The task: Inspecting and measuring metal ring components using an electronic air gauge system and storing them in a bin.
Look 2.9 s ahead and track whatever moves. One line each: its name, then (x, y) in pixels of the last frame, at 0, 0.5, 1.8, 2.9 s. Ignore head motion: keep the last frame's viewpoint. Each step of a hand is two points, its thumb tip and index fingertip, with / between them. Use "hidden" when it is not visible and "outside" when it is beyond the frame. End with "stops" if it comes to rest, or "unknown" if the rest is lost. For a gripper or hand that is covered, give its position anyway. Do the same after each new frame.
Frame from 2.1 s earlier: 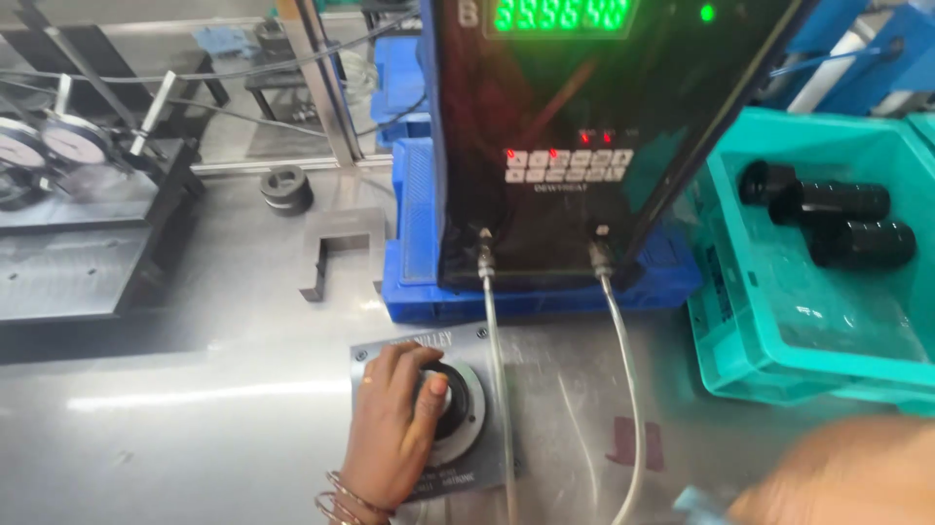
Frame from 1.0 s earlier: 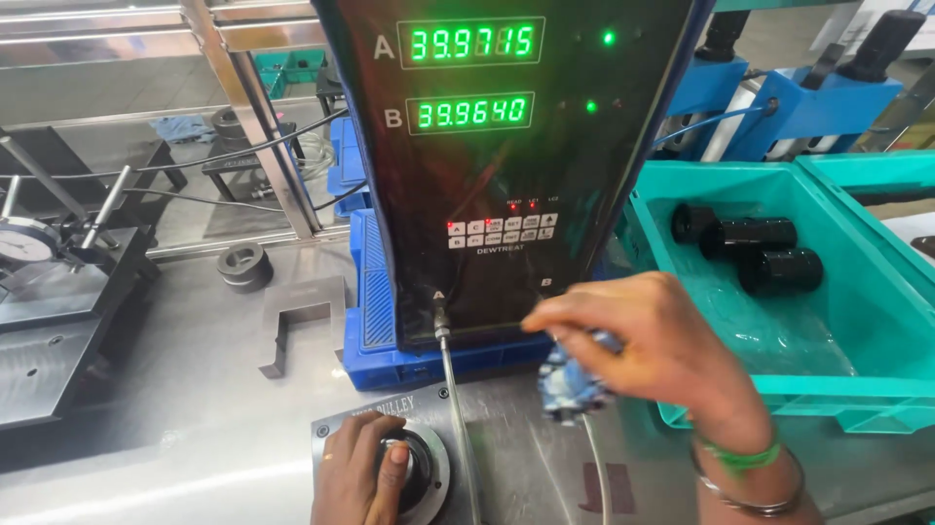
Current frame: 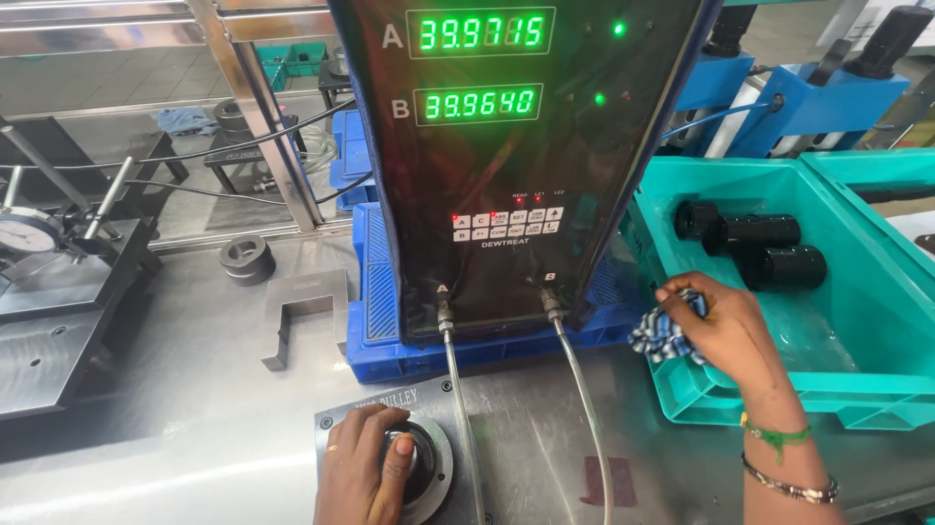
blue and white striped cloth: (665, 332) (469, 261) (584, 287) (675, 327)
right hand: (659, 296)/(666, 292) (468, 225)/(457, 163) (565, 227)/(586, 219) (677, 289)/(686, 299)

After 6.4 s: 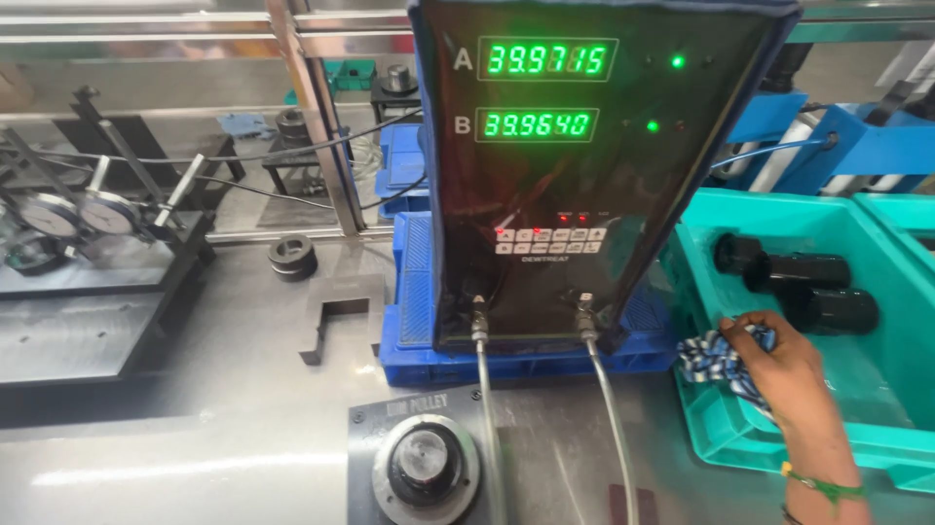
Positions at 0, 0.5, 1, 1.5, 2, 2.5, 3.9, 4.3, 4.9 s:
blue and white striped cloth: (716, 359) (715, 367) (572, 449) (402, 278) (404, 295) stops
black metal ring: (424, 461) (424, 461) (424, 461) (424, 461) (422, 475) (430, 462) (332, 397) (347, 373) (348, 344)
black metal ring: hidden hidden hidden hidden hidden (800, 325) (829, 388) (684, 383) (433, 467)
black metal ring: hidden hidden hidden hidden hidden hidden (861, 390) (720, 376) (440, 460)
right hand: (722, 327)/(731, 334) (721, 334)/(730, 341) (661, 445)/(632, 443) (775, 263)/(768, 262) (787, 318)/(806, 292) (795, 326)/(815, 295) (831, 365)/(842, 371) (732, 394)/(744, 371) outside

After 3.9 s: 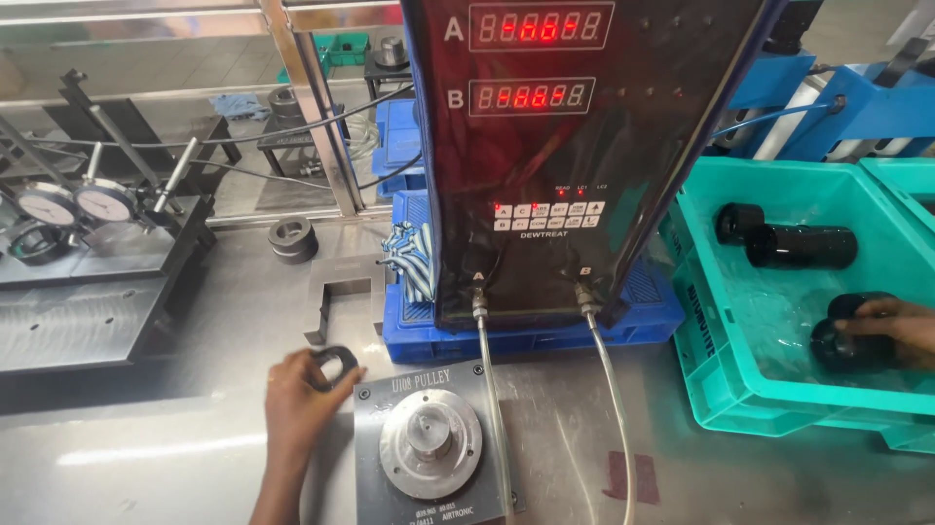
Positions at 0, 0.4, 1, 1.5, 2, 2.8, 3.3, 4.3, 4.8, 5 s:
black metal ring: (333, 366) (347, 342) (348, 313) (345, 330) (165, 427) hidden hidden hidden hidden hidden
black metal ring: (834, 346) (685, 339) (423, 415) (401, 427) (390, 430) (410, 431) (414, 427) (337, 359) (341, 322) (345, 338)
black metal ring: (865, 347) (725, 336) (445, 425) (431, 428) (428, 431) (558, 402) (554, 417) (395, 439) (404, 457) (404, 457)
black metal ring: (844, 309) (844, 309) (844, 309) (844, 309) (844, 309) (844, 309) (844, 309) (844, 309) (844, 309) (859, 331)
black metal ring: (877, 305) (877, 305) (877, 305) (877, 305) (877, 305) (877, 305) (877, 305) (877, 305) (884, 327) (885, 332)
left hand: (360, 374)/(319, 388) (373, 361)/(353, 345) (369, 333)/(350, 324) (377, 339)/(352, 334) (297, 401)/(271, 383) (466, 488)/(429, 396) (447, 486)/(434, 394) (364, 374)/(329, 371) (358, 346)/(343, 332) (360, 355)/(337, 351)
right hand: (837, 322)/(847, 329) (741, 352)/(754, 328) (428, 494)/(417, 489) (409, 497)/(401, 491) (413, 510)/(403, 497) (564, 393)/(556, 365) (558, 410)/(555, 385) (379, 484)/(377, 454) (773, 253)/(798, 235) (833, 308)/(878, 282)

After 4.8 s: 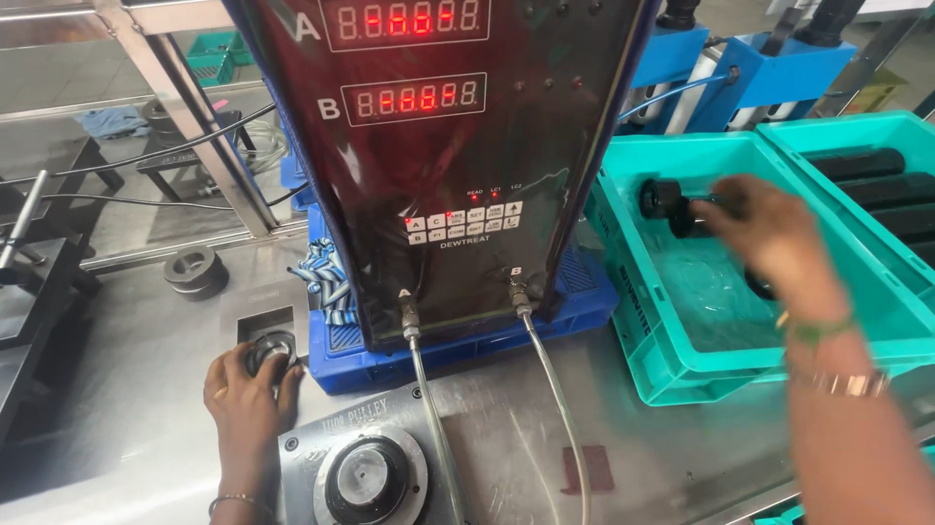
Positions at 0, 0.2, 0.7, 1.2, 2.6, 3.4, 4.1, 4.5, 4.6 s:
black metal ring: (270, 354) (278, 370) outside stops
black metal ring: (365, 478) (365, 478) (382, 463) (387, 462) (282, 383) outside stops
black metal ring: (763, 280) (774, 280) (747, 237) (559, 375) (417, 416) (383, 462) (292, 388) (287, 395) (279, 383)
black metal ring: (793, 276) (795, 277) (771, 232) (594, 365) (447, 409) (728, 280) (448, 422) (383, 462) (385, 469)
left hand: (301, 372)/(283, 358) (305, 380)/(279, 381) (393, 478)/(345, 423) (434, 489)/(382, 411) (313, 380)/(286, 384) (377, 501)/(352, 421) (348, 399)/(287, 413) (328, 401)/(293, 395) (325, 393)/(296, 383)
right hand: (695, 219)/(714, 200) (751, 261)/(784, 232) (749, 221)/(763, 205) (597, 377)/(603, 328) (440, 439)/(435, 403) (732, 264)/(749, 250) (426, 463)/(443, 427) outside/(364, 495) (391, 508)/(394, 466)

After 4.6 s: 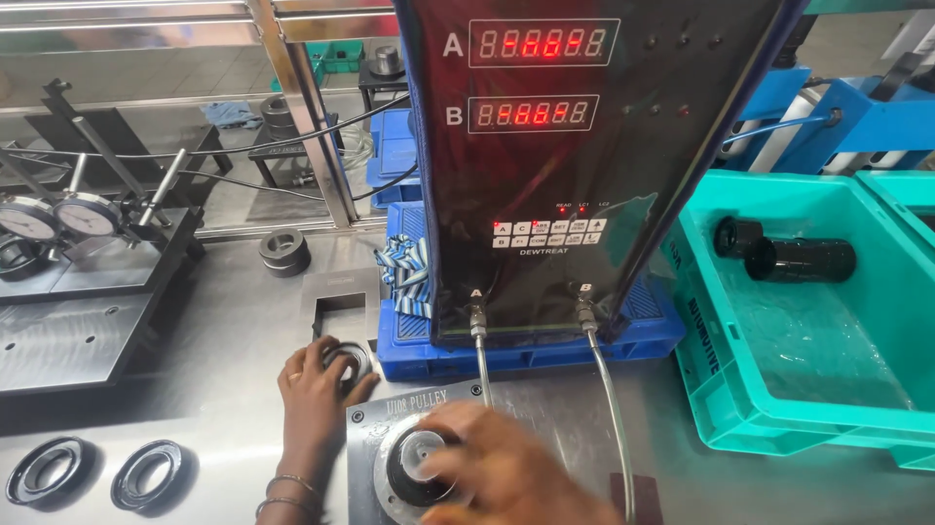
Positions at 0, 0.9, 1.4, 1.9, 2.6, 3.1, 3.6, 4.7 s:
black metal ring: (343, 365) (356, 332) (225, 421) (149, 463) (149, 463) (149, 463) (149, 463) hidden
black metal ring: (422, 465) (420, 453) (420, 453) (420, 439) (382, 413) (240, 449) (221, 452) hidden
black metal ring: hidden hidden (770, 259) (805, 254) (502, 438) (424, 458) (427, 458) (420, 438)
black metal ring: hidden hidden hidden (794, 257) (516, 419) (428, 427) (502, 413) (511, 405)
left hand: (378, 381)/(353, 367) (376, 342)/(351, 338) (257, 417)/(223, 428) (465, 486)/(440, 406) (425, 443)/(380, 435) (280, 442)/(247, 435) (484, 483)/(432, 396) (461, 466)/(417, 420)
right hand: (437, 503)/(444, 463) (720, 235)/(738, 206) (724, 245)/(750, 221) (816, 261)/(827, 228) (496, 475)/(504, 440) (438, 503)/(382, 491) (509, 427)/(499, 392) (497, 435)/(521, 410)

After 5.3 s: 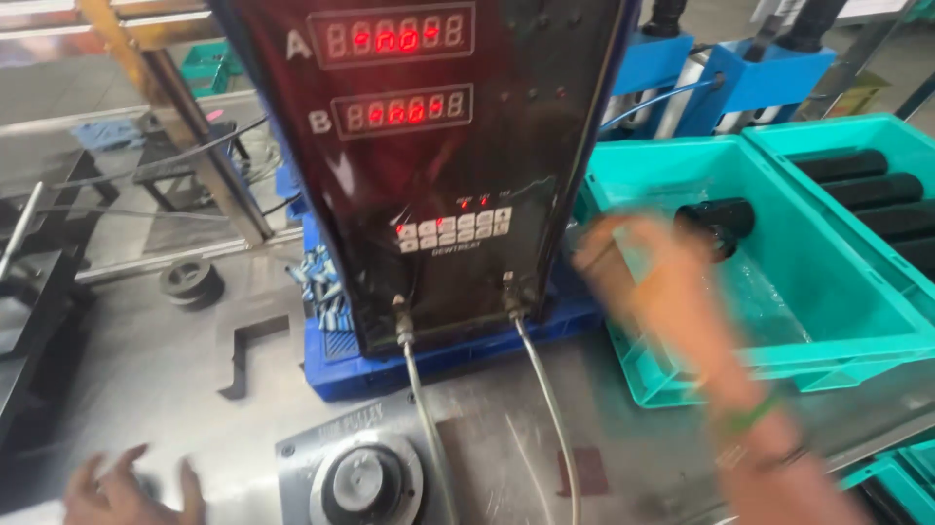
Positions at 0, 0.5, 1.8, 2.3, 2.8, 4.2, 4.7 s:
black metal ring: (134, 490) (38, 499) hidden hidden hidden hidden hidden
black metal ring: (362, 484) (362, 484) (250, 503) outside outside hidden hidden
black metal ring: hidden hidden (369, 441) (362, 471) (364, 456) (177, 488) (81, 522)
black metal ring: hidden hidden (363, 423) (376, 444) (528, 363) (352, 460) (369, 474)
left hand: (235, 448)/(211, 436) (328, 480)/(320, 447) (283, 493)/(244, 501) (321, 496)/(274, 461) (345, 499)/(281, 429) (228, 486)/(178, 497) (429, 500)/(381, 427)
right hand: (604, 260)/(605, 247) (704, 207)/(742, 187) (368, 496)/(349, 460) (367, 464)/(351, 439) (533, 363)/(532, 335) (346, 513)/(364, 484) (692, 243)/(689, 200)

